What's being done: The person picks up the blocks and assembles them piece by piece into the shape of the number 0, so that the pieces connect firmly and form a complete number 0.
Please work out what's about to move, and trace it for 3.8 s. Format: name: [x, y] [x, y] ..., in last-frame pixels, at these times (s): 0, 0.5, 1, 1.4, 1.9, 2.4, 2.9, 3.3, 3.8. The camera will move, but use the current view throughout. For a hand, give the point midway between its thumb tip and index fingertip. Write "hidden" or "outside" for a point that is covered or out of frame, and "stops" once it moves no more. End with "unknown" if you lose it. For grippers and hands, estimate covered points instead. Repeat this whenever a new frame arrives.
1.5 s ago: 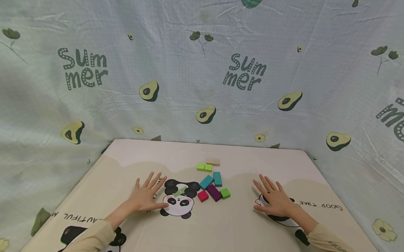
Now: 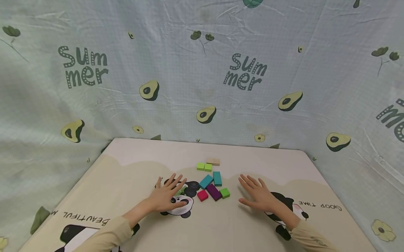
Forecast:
purple rectangular block: [214, 193] [214, 193] [214, 193] [212, 191] [211, 190] [210, 189] [215, 191] [220, 196] [220, 202]
left hand: [184, 191] [194, 196] [196, 201] stops
right hand: [236, 189] [227, 188] [217, 192] [211, 193] [208, 191] [209, 190] [213, 190] [219, 197] [220, 202]

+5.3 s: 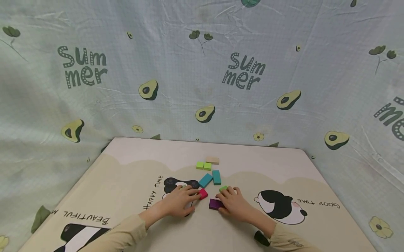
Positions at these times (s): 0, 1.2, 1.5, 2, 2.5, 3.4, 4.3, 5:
left hand: [196, 202] [196, 202] [196, 201] [199, 197] [201, 196] [203, 198] [204, 198] [200, 207]

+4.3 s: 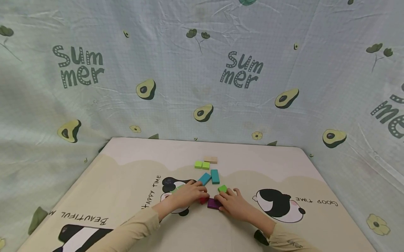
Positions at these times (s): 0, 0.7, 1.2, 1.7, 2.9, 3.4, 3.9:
left hand: [203, 198] [198, 206] stops

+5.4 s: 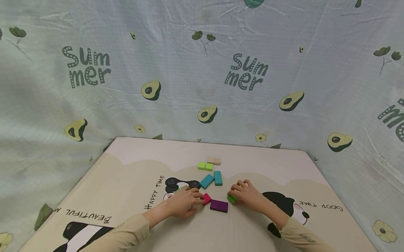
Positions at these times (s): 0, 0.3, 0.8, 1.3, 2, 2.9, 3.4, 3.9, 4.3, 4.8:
right hand: [229, 200] [229, 201] [229, 204] [229, 206] stops

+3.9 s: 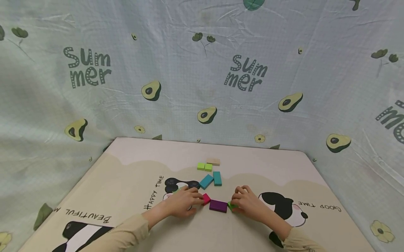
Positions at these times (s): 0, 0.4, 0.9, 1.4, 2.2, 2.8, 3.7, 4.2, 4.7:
left hand: [198, 206] [200, 203] [201, 193] [204, 182] [205, 182] [204, 182] [202, 184] stops

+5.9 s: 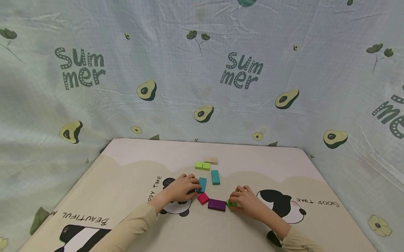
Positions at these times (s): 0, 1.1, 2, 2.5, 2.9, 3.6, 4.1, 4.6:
right hand: [227, 207] [227, 207] [227, 207] [228, 207] [228, 206] [224, 193] [219, 179] [213, 177]

